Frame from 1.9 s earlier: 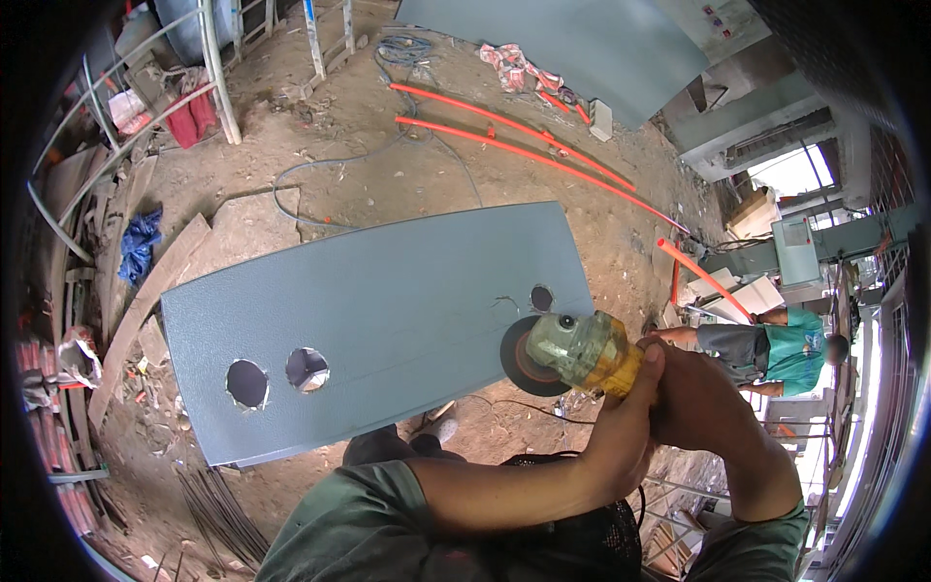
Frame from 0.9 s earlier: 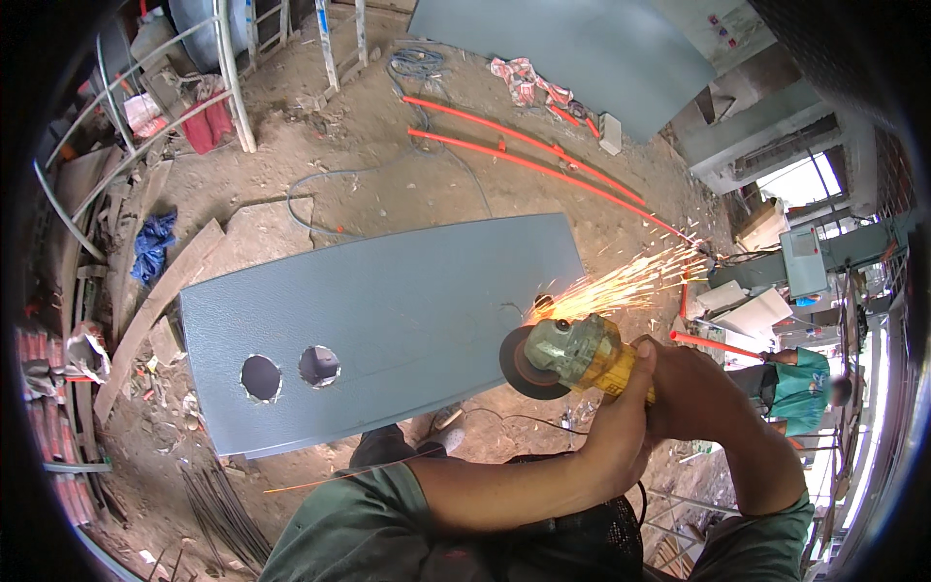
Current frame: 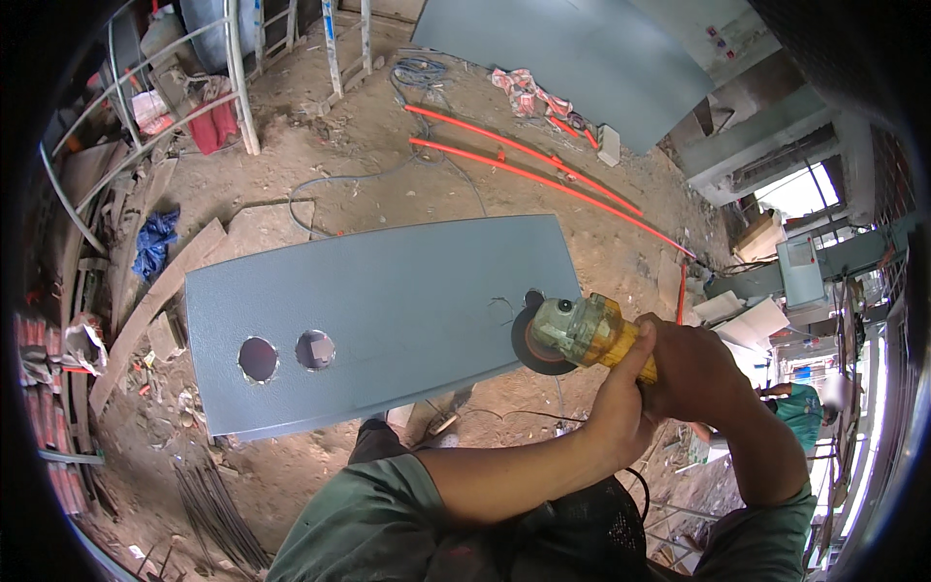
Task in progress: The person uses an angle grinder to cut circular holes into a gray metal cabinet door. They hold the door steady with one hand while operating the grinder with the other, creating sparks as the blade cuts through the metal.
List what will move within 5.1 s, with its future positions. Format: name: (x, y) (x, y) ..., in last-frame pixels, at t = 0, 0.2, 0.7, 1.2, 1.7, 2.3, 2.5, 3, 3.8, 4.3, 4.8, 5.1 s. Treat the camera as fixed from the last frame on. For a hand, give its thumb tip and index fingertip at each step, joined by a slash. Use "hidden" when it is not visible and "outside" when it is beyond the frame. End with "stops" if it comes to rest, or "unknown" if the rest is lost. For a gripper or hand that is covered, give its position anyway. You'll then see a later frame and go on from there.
yellow angle grinder: (594, 333) (596, 331) (592, 328) (592, 325) (591, 321) (601, 357) (586, 355) (604, 360) (612, 357) (589, 378) (585, 374) (580, 369)
left hand: (643, 327)/(667, 331) (643, 325)/(668, 328) (638, 321)/(666, 324) (635, 317)/(666, 321) (632, 311)/(663, 316) (658, 357)/(659, 373) (642, 357)/(641, 369) (643, 454)/(639, 440) (449, 513)/(459, 488) (371, 467)/(357, 460) (364, 465)/(363, 464) (362, 465)/(365, 462)
right hand: (648, 388)/(649, 337) (650, 385)/(650, 337) (650, 381)/(649, 335) (649, 370)/(648, 329) (646, 361)/(649, 326) (637, 424)/(639, 372) (625, 425)/(624, 371) (629, 425)/(638, 369) (624, 435)/(641, 375) (604, 445)/(618, 387) (599, 444)/(615, 381) (599, 437)/(612, 380)

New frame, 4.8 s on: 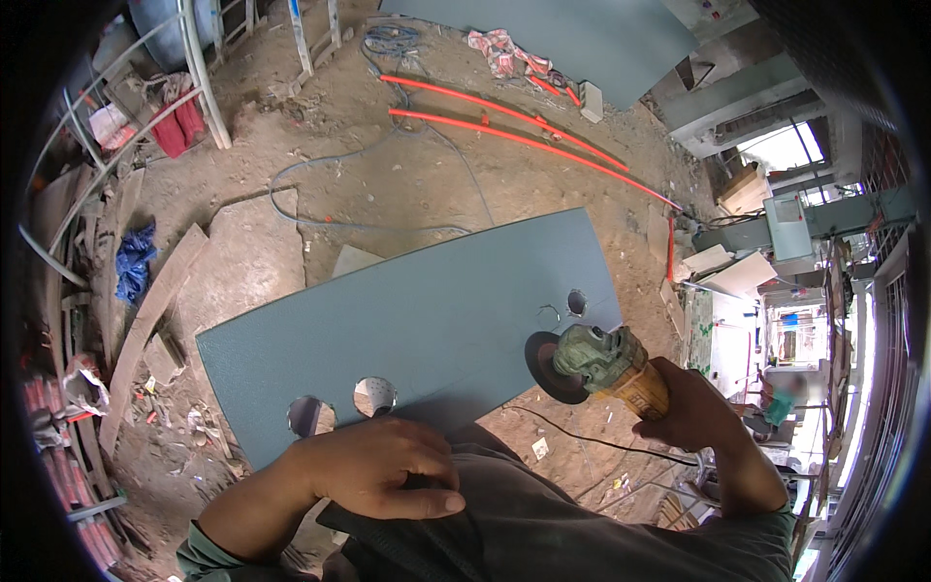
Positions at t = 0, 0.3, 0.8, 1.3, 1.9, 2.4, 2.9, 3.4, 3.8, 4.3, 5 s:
yellow angle grinder: (618, 370) (615, 366) (614, 363) (641, 353) (614, 338) (614, 339) (613, 337) (614, 336) (632, 334) (660, 353) (652, 429)
left hand: (458, 508)/(445, 499) (457, 509)/(448, 499) (456, 512)/(444, 498) (455, 507)/(460, 492) (445, 523)/(453, 494) (447, 526)/(457, 499) (447, 523)/(455, 499) (451, 523)/(454, 500) (443, 520)/(453, 500) (489, 542)/(511, 501) (598, 545)/(595, 516)
right hand: (636, 434)/(645, 373) (637, 430)/(643, 373) (634, 429)/(640, 371) (640, 436)/(636, 394) (626, 419)/(613, 381) (627, 419)/(616, 380) (627, 417)/(616, 377) (627, 414)/(614, 372) (636, 420)/(624, 378) (635, 420)/(630, 389) (616, 475)/(624, 451)

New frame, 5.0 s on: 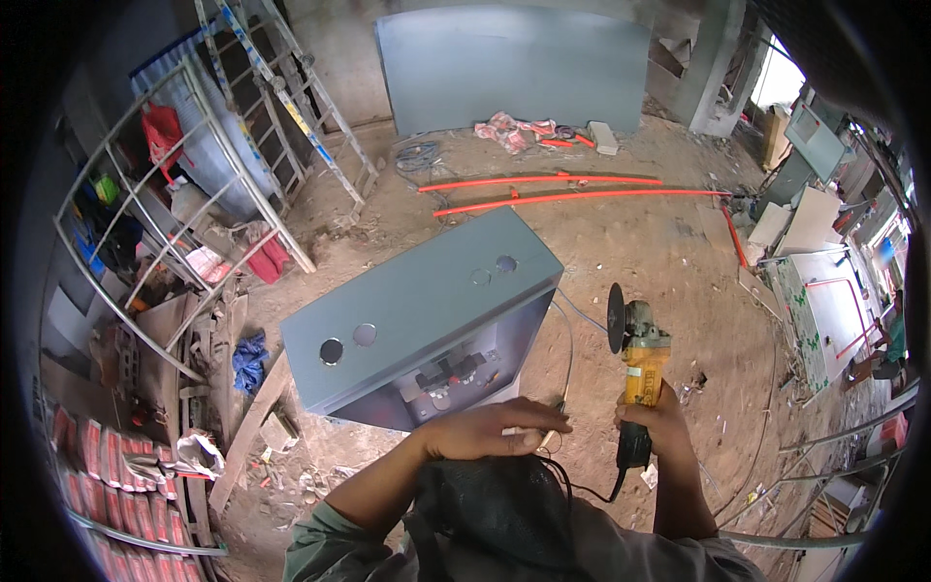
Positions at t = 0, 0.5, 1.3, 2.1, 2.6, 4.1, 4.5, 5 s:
yellow angle grinder: (644, 354) (620, 321) (525, 309) (520, 282) (521, 282) (523, 262) (524, 275) (526, 279)
left hand: (540, 445)/(564, 433) (408, 460)/(446, 405) (337, 432)/(367, 412) (333, 418)/(358, 415) stops
right hand: (620, 411)/(628, 388) (606, 389)/(630, 353) (529, 369)/(556, 328) (518, 339)/(531, 323) (524, 340)/(533, 324) (523, 325)/(533, 309) (526, 334)/(536, 320) (530, 337)/(539, 323)

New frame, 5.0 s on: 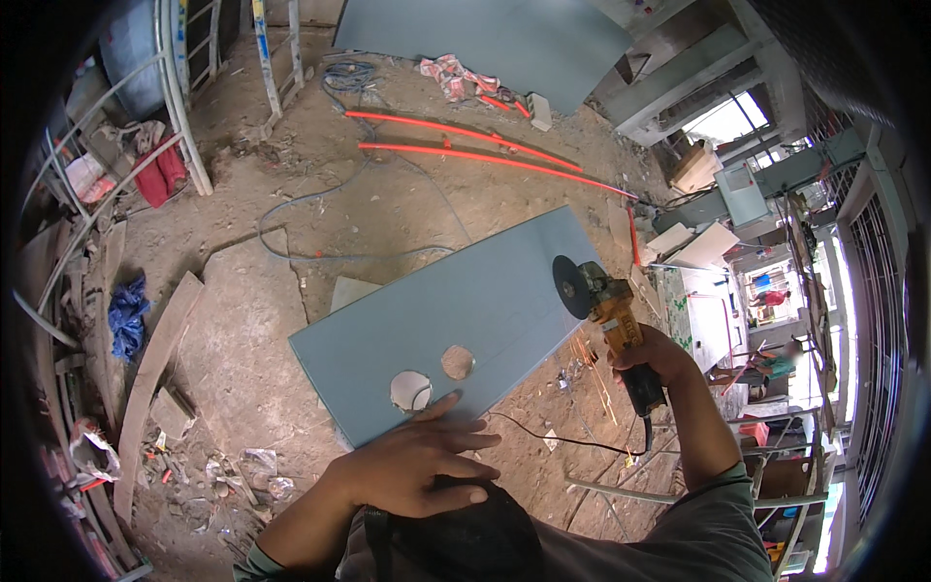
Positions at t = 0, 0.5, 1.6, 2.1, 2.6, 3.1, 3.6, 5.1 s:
yellow angle grinder: (610, 304) (609, 305) (695, 335) (712, 293) (698, 262) (616, 192) (555, 229) (545, 241)
right hand: (618, 364)/(612, 346) (615, 359)/(609, 345) (671, 366)/(672, 341) (704, 326)/(696, 310) (681, 307)/(674, 280) (624, 237)/(612, 207) (587, 235)/(569, 219) (577, 228)/(561, 217)

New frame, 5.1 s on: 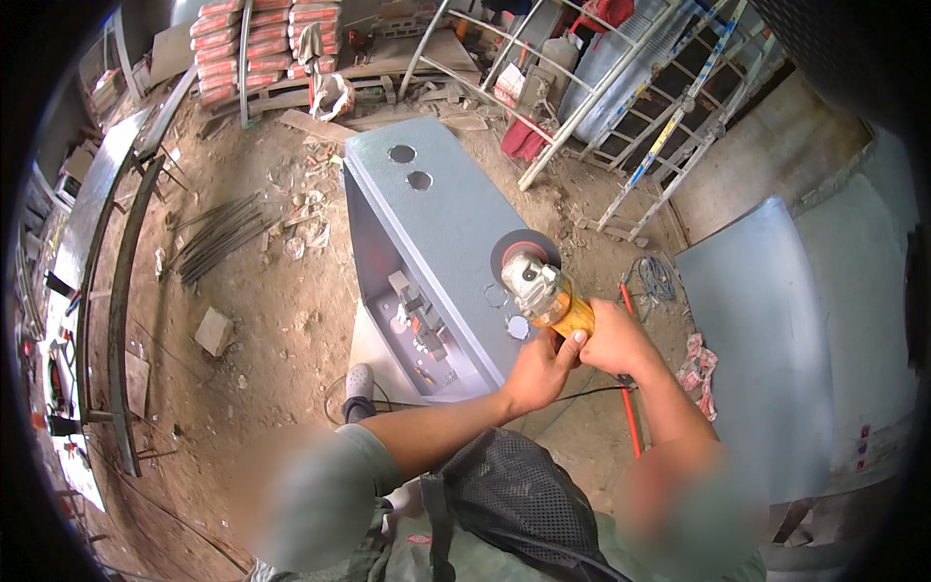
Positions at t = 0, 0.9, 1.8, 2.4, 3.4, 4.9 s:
left hand: (577, 330)/(569, 341) (576, 327)/(574, 333) (575, 327)/(577, 328) (578, 321)/(584, 317) stops
right hand: (580, 341)/(583, 322) (579, 336)/(583, 320) (576, 336)/(582, 316) (580, 329)/(585, 305) (582, 322)/(585, 294) (582, 329)/(585, 302)

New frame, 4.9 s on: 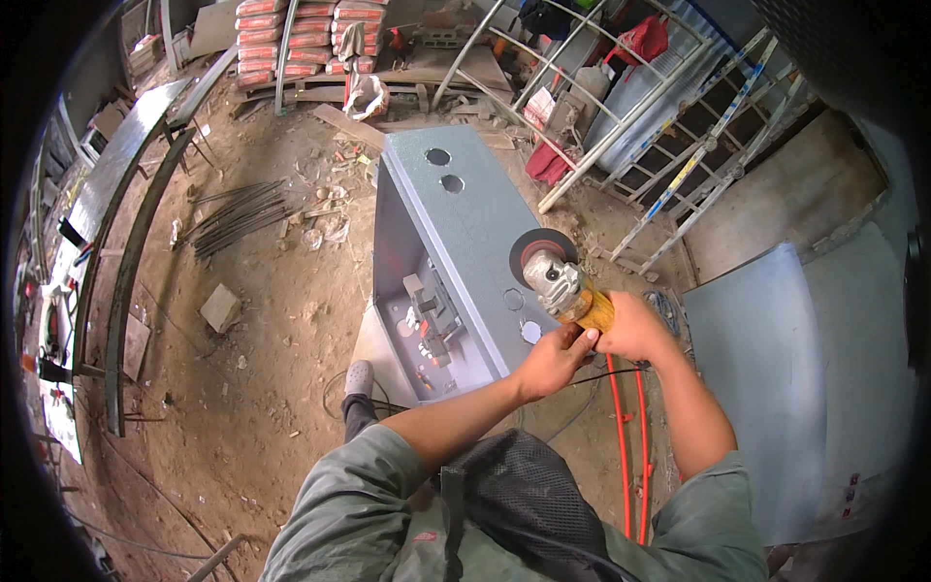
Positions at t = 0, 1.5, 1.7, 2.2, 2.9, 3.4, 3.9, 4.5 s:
yellow angle grinder: (569, 295) (578, 303) (598, 320) (595, 334) (572, 331) stops
left hand: (592, 327)/(598, 335) (598, 342)/(597, 348) (614, 360)/(608, 371) (637, 362)/(614, 379) (616, 352)/(603, 361) (613, 353)/(602, 366) (612, 349)/(602, 365) (612, 345)/(605, 359)
right hand: (596, 339)/(600, 314) (598, 353)/(607, 328) (603, 375)/(612, 345) (600, 403)/(617, 375) (594, 388)/(603, 366) stops

